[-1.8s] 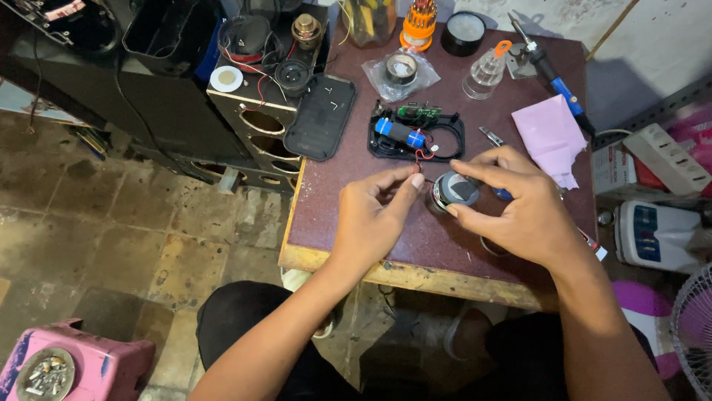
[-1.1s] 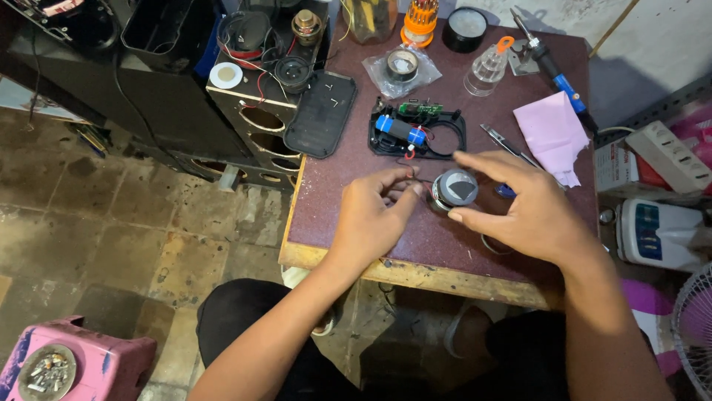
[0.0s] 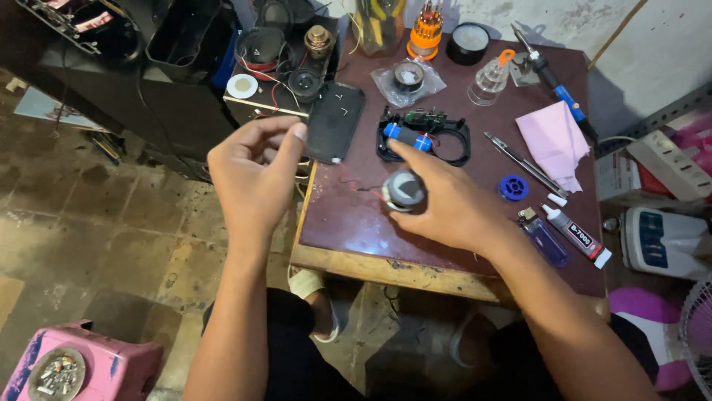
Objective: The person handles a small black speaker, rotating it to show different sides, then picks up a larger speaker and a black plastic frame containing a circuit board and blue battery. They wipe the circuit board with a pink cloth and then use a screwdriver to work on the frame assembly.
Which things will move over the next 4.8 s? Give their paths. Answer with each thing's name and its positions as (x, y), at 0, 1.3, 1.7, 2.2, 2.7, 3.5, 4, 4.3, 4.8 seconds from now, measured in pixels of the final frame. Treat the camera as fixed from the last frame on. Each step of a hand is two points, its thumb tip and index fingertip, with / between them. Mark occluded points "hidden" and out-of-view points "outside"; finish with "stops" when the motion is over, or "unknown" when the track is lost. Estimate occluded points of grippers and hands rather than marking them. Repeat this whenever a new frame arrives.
small round speaker driver assembly: (404, 192) (345, 177) (345, 178) (345, 178) (345, 177) (345, 177) (369, 187) (404, 198) (445, 182)
left hand: (298, 133)/(297, 119) (341, 183)/(346, 152) (344, 186)/(350, 159) (344, 185)/(349, 158) (344, 207)/(349, 136) (346, 209)/(349, 132) (375, 220)/(375, 123) (403, 228)/(417, 131) (427, 249)/(422, 126)
right hand: (394, 219)/(389, 140) (358, 206)/(355, 161) (355, 206)/(353, 164) (353, 206)/(351, 163) (391, 214)/(383, 164) (426, 221)/(423, 169) (402, 193)/(404, 173) (400, 192)/(390, 191) (422, 204)/(461, 146)

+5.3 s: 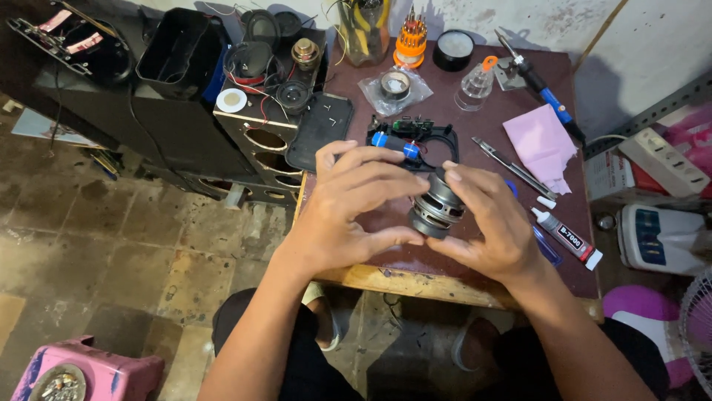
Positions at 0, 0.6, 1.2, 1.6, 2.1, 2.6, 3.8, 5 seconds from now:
small round speaker driver assembly: (439, 204) (446, 208) (459, 222) (458, 223) (435, 196) (349, 191) (326, 192) (337, 187)
left hand: (425, 240)/(424, 190) (436, 258)/(437, 173) (427, 240)/(433, 216) (426, 235)/(435, 220) (416, 222)/(414, 177) (357, 224)/(356, 165) (333, 219)/(333, 142) (334, 146)/(315, 77)
right hand: (419, 235)/(453, 178) (428, 242)/(460, 183) (442, 254)/(487, 200) (438, 251)/(486, 201) (423, 224)/(442, 164) (345, 187)/(339, 185) (330, 185)/(333, 186) (460, 164)/(463, 158)

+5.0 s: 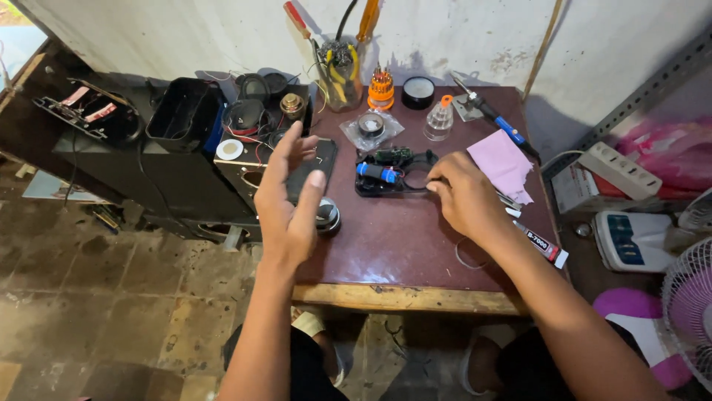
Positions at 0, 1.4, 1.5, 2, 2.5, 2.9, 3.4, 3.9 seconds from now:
black plastic frame with blue battery: (396, 175) (445, 164) (446, 167) (454, 177) (453, 176) (453, 175) (459, 183) (464, 190)
green circuit board: (392, 156) (446, 173) (448, 178) (453, 193) (453, 191) (455, 189) (459, 204) (462, 215)
left hand: (318, 176)/(299, 124) (439, 204)/(411, 148) (439, 208)/(412, 149) (444, 217)/(421, 155) (443, 215)/(420, 153) (443, 213)/(421, 151) (453, 221)/(434, 160) (453, 223)/(443, 167)
right hand: (432, 185)/(433, 180) (488, 180)/(495, 178) (488, 183)/(496, 179) (494, 183)/(502, 183) (492, 183)/(499, 183) (491, 182)/(495, 182) (494, 187)/(496, 188) (500, 182)/(499, 190)

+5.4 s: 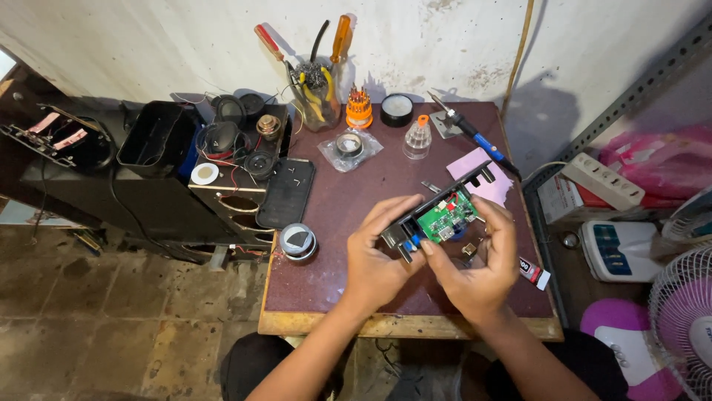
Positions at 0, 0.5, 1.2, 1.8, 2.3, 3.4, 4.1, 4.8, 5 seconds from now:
black plastic frame with blue battery: (434, 209) (449, 206) (436, 212) (426, 206) (415, 202) (399, 195) (407, 201) (414, 193) (412, 200)
green circuit board: (446, 217) (453, 211) (429, 215) (436, 220) (440, 220) (420, 207) (427, 213) stops
pink cloth: (481, 178) (481, 178) (481, 178) (481, 178) (481, 178) (477, 176) (493, 185) (426, 201) (461, 247)
left hand: (433, 247)/(418, 200) (426, 284)/(430, 230) (400, 200)/(436, 206) (389, 199)/(424, 204) (377, 205)/(403, 201) (379, 211)/(386, 181) (390, 218)/(394, 187) (404, 219)/(402, 189) (392, 216)/(399, 186)
right hand: (424, 239)/(476, 202) (432, 232)/(478, 191) (410, 234)/(447, 194) (417, 241)/(459, 198) (427, 243)/(463, 198) (477, 181)/(492, 151) (513, 160)/(528, 152) (433, 226)/(410, 220) (494, 239)/(480, 262)

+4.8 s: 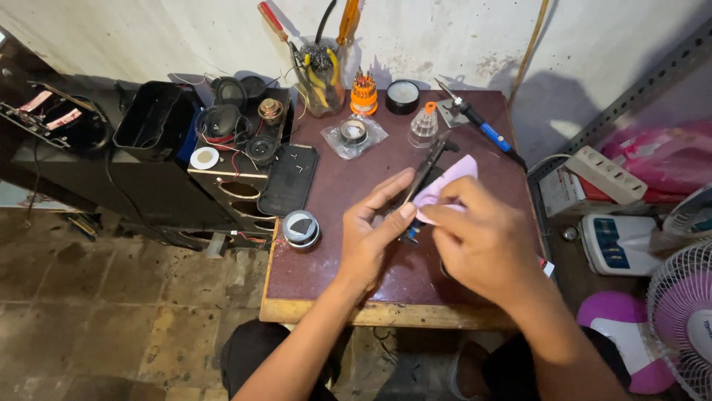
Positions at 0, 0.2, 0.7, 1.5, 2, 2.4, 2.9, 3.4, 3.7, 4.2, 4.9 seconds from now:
green circuit board: (438, 205) (439, 205) (447, 204) (439, 205) (435, 205) (446, 202) (447, 202) (449, 198) (457, 203) (462, 205) (476, 202)
pink cloth: (447, 186) (490, 235) (530, 231) (442, 226) (498, 209) (477, 216) (469, 220) (470, 216) (480, 216) (493, 221) (500, 234)
left hand: (413, 207)/(411, 177) (401, 203)/(408, 173) (394, 203)/(409, 176) (417, 211)/(416, 177) (379, 193)/(401, 179) (407, 215)/(410, 174) (423, 221)/(406, 168) (426, 224)/(405, 167) (417, 217)/(407, 169) (421, 221)/(406, 169) (429, 232)/(401, 167)
right hand: (443, 215)/(419, 208) (510, 228)/(493, 252) (523, 204)/(519, 183) (437, 219)/(422, 216) (461, 228)/(481, 164) (433, 231)/(461, 177) (430, 230)/(465, 163) (438, 218)/(464, 168) (447, 226)/(459, 170) (459, 230)/(453, 175) (486, 231)/(461, 174)

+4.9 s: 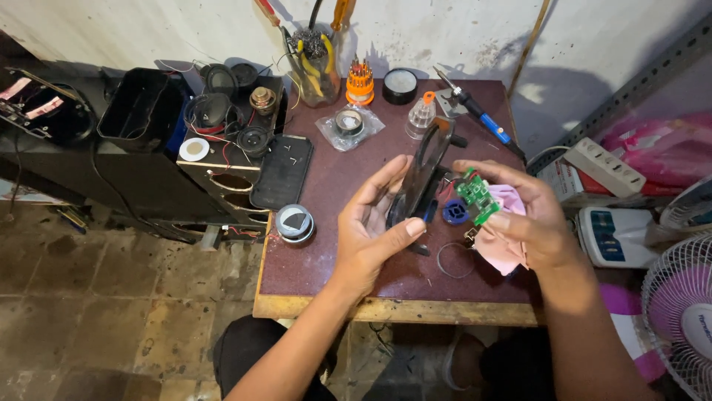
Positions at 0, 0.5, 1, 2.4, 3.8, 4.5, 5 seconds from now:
black plastic frame with blue battery: (423, 182) (419, 188) (415, 185) (401, 186) (396, 191) (402, 190) (403, 190)
green circuit board: (476, 197) (480, 195) (495, 185) (501, 200) (498, 210) (491, 209) (479, 212)
pink cloth: (502, 231) (505, 232) (511, 225) (508, 249) (520, 246) (517, 241) (514, 229)
left hand: (427, 229)/(399, 161) (406, 211)/(401, 159) (391, 206)/(403, 164) (356, 197)/(384, 177) (349, 191)/(382, 179) (356, 195)/(385, 181) (361, 201)/(387, 181)
right hand: (487, 228)/(461, 168) (495, 225)/(466, 171) (507, 213)/(472, 159) (542, 191)/(467, 182) (528, 231)/(477, 185) (517, 234)/(475, 184) (494, 246)/(475, 181)

